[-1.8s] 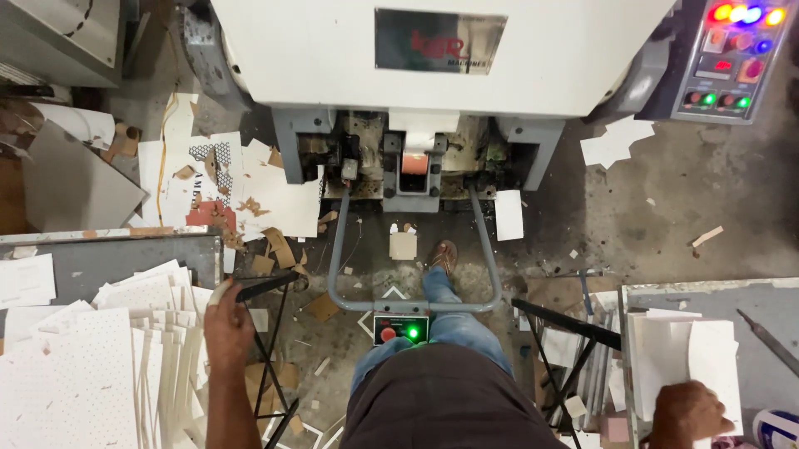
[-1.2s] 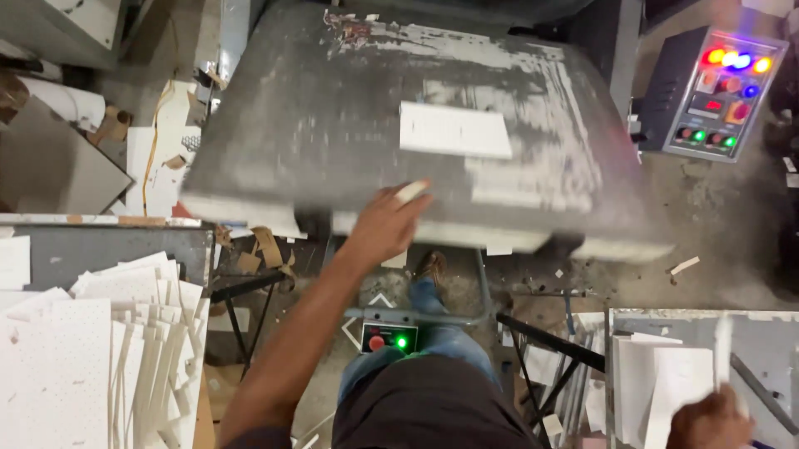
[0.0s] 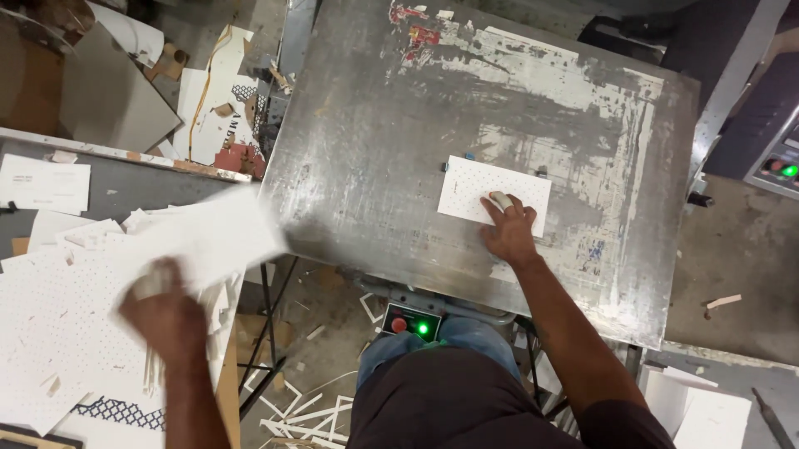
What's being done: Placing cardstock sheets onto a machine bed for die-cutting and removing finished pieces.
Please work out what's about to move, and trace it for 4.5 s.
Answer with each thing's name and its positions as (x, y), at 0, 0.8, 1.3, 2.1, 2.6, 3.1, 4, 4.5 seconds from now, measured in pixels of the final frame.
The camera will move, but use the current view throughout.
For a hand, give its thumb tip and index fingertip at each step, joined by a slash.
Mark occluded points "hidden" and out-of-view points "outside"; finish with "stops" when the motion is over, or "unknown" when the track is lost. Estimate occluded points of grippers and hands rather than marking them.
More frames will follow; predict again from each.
white dotted cardstock sheet: (206, 247) (125, 307) (136, 308) (136, 308) (136, 308) (136, 308) hidden hidden
white dotted cardstock sheet: (493, 196) hidden hidden hidden (504, 199) (449, 279) (137, 307) (132, 307)
white dotted cardstock sheet: (714, 422) (714, 422) outside (707, 448) (700, 267) (500, 204) (518, 164) hidden
left hand: (171, 290)/(180, 266) (152, 336)/(128, 327) (262, 293)/(258, 269) (391, 243)/(405, 227) (487, 250)/(484, 209) (417, 296)/(430, 280) (167, 341)/(154, 340) (169, 326)/(148, 324)
right hand: (485, 227)/(484, 201) (598, 217)/(611, 203) (663, 448)/outside outside (690, 292)/(691, 289) (485, 228)/(479, 211) (496, 187)/(509, 159) (643, 366)/(692, 371)

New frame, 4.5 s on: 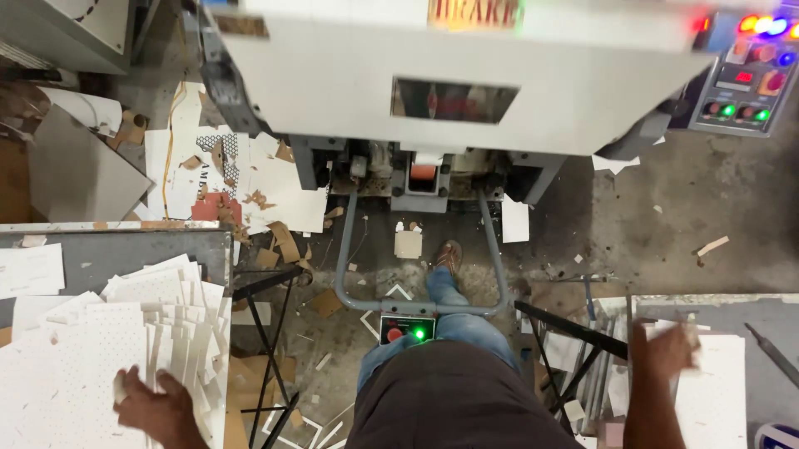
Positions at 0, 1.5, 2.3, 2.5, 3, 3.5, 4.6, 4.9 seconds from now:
white dotted cardstock sheet: hidden (460, 151) (346, 280) (174, 289) (109, 362) (110, 369) stops
white dotted cardstock sheet: (714, 389) (636, 183) (449, 189) (449, 188) (451, 166) hidden hidden (476, 88)
white dotted cardstock sheet: hidden (699, 377) (699, 377) (699, 377) (699, 377) (699, 377) outside (720, 145)
left hand: (158, 376)/(136, 378) (460, 201)/(458, 166) (320, 303)/(327, 282) (163, 342)/(162, 326) (137, 390)/(100, 394) (220, 344)/(206, 331) (373, 251)/(379, 236) (468, 182)/(481, 155)
right hand: (632, 322)/(679, 317) (637, 200)/(638, 187) (434, 217)/(423, 199) (423, 222)/(424, 194) (441, 191)/(443, 164) (642, 326)/(699, 324) outside/(797, 340) (725, 198)/(728, 189)

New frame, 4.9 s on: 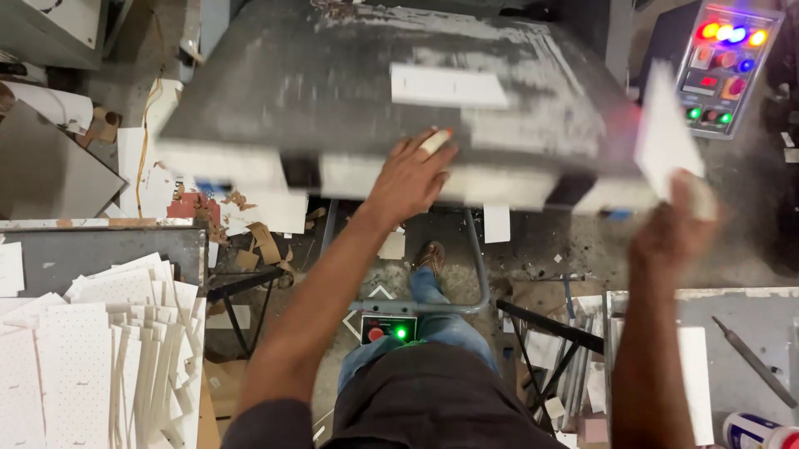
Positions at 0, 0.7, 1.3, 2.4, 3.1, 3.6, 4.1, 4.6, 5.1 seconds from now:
white dotted cardstock sheet: (448, 86) (403, 265) (153, 295) (73, 376) (73, 376) (73, 376) (73, 376) (73, 376) hidden
white dotted cardstock sheet: (667, 135) (426, 191) (422, 190) hidden hidden (445, 118) (418, 257) (350, 297) (51, 387)
white dotted cardstock sheet: (693, 380) (693, 380) (693, 380) (693, 380) (676, 370) (673, 208) (435, 203) (423, 195) (431, 188)
left hand: (442, 178)/(454, 152) (385, 293)/(394, 276) (135, 343)/(136, 320) (200, 349)/(188, 337) (283, 290)/(280, 275) (436, 194)/(446, 173) (417, 305)/(408, 261) (327, 308)/(341, 288) (72, 421)/(64, 419)
right hand: (682, 192)/(684, 183) (435, 220)/(424, 206) (415, 220)/(419, 187) (613, 363)/(683, 369) (693, 394)/(687, 400) (682, 238)/(673, 236) (451, 228)/(438, 211) (438, 221)/(426, 205) (421, 209)/(430, 177)

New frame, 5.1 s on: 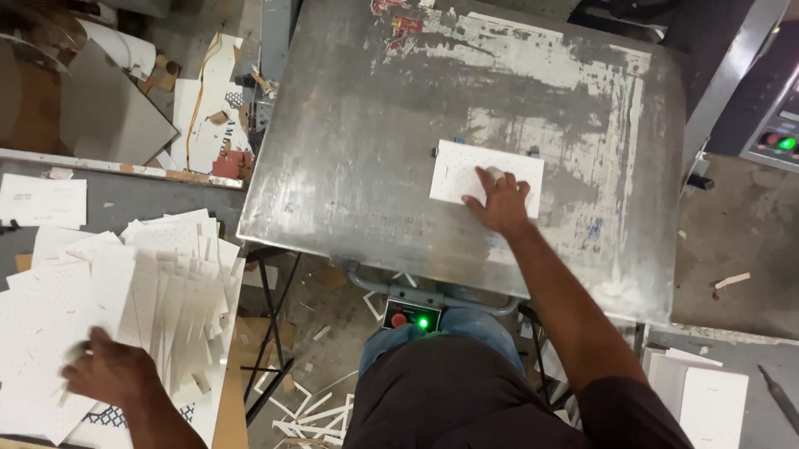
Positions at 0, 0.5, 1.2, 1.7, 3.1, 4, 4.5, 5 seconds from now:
white dotted cardstock sheet: (100, 312) (125, 306) (127, 311) (127, 311) (127, 311) hidden hidden hidden
white dotted cardstock sheet: (487, 178) hidden hidden hidden (384, 266) (119, 302) stops
white dotted cardstock sheet: (714, 409) (714, 409) (721, 421) (709, 418) (480, 182) hidden hidden hidden
left hand: (112, 346)/(106, 342) (166, 332)/(135, 333) (267, 264)/(261, 249) (324, 246)/(324, 227) (349, 287)/(369, 268) (158, 338)/(124, 341) (221, 291)/(208, 277) (299, 257)/(296, 240)
right hand: (466, 199)/(480, 168) (640, 174)/(668, 155) (678, 443)/outside outside (483, 212)/(473, 193) (580, 109)/(602, 80) (646, 392)/(714, 418) (663, 423)/(672, 435)

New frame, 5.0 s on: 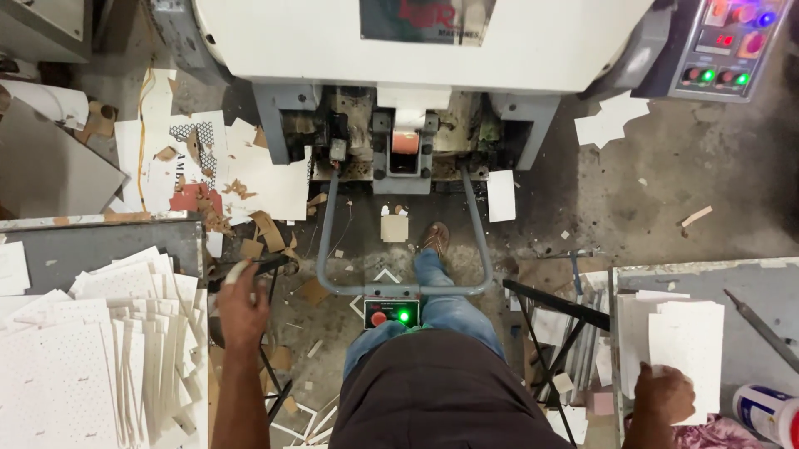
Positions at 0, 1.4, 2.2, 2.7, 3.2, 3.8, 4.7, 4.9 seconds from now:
white dotted cardstock sheet: hidden (386, 260) (59, 376) (75, 379) stops
white dotted cardstock sheet: (687, 355) (421, 171) (419, 146) hidden hidden hidden (413, 220) (383, 256)
white dotted cardstock sheet: hidden (676, 345) (676, 345) (676, 345) (698, 360) (698, 360) (460, 175) (430, 177)
left hand: (262, 281)/(256, 265) (367, 288)/(376, 265) (78, 413)/(68, 402) (127, 388)/(95, 397) (211, 317)/(198, 303) (292, 262)/(291, 243) (424, 281)/(414, 235) (373, 287)/(387, 265)
right hand: (652, 369)/(663, 379) (444, 201)/(428, 183) (418, 172)/(426, 137) (527, 163)/(532, 150) (661, 371)/(671, 379) (682, 380)/(678, 390) (476, 198)/(466, 183) (440, 208)/(430, 194)

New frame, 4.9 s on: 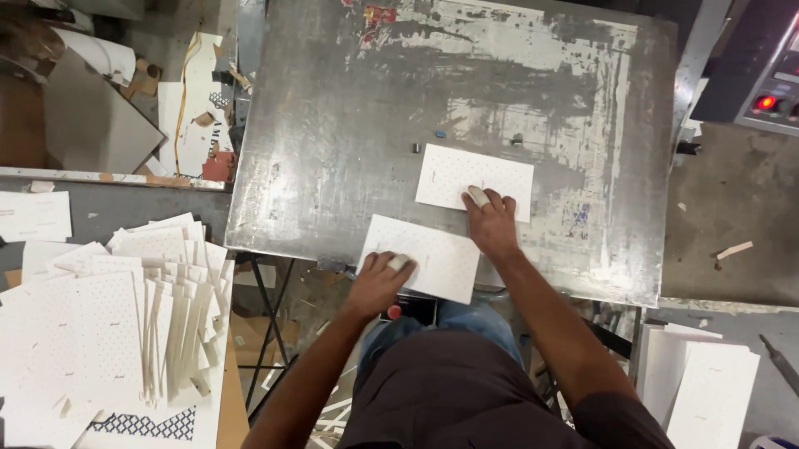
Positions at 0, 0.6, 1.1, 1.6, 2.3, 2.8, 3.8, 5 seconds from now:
white dotted cardstock sheet: (419, 258) (179, 259) (123, 311) (116, 310) (116, 310) (116, 310) (116, 310) hidden
white dotted cardstock sheet: (474, 182) (470, 178) (508, 62) hidden hidden (512, 73) (355, 251) (109, 311)
white dotted cardstock sheet: (714, 397) (714, 397) (714, 397) (714, 397) (709, 407) (793, 338) (465, 161) hidden
left hand: (394, 281)/(411, 262) (160, 303)/(165, 279) (161, 333)/(126, 334) (207, 296)/(192, 284) (289, 251)/(286, 234) (445, 194)/(457, 171) (329, 273)/(337, 254) (194, 299)/(176, 291)
right hand: (475, 213)/(467, 197) (460, 209)/(460, 183) (487, 91)/(507, 49) (606, 290)/(636, 284) (678, 415)/(673, 428) (769, 382)/(768, 378) (472, 194)/(461, 174) (612, 273)/(657, 254)

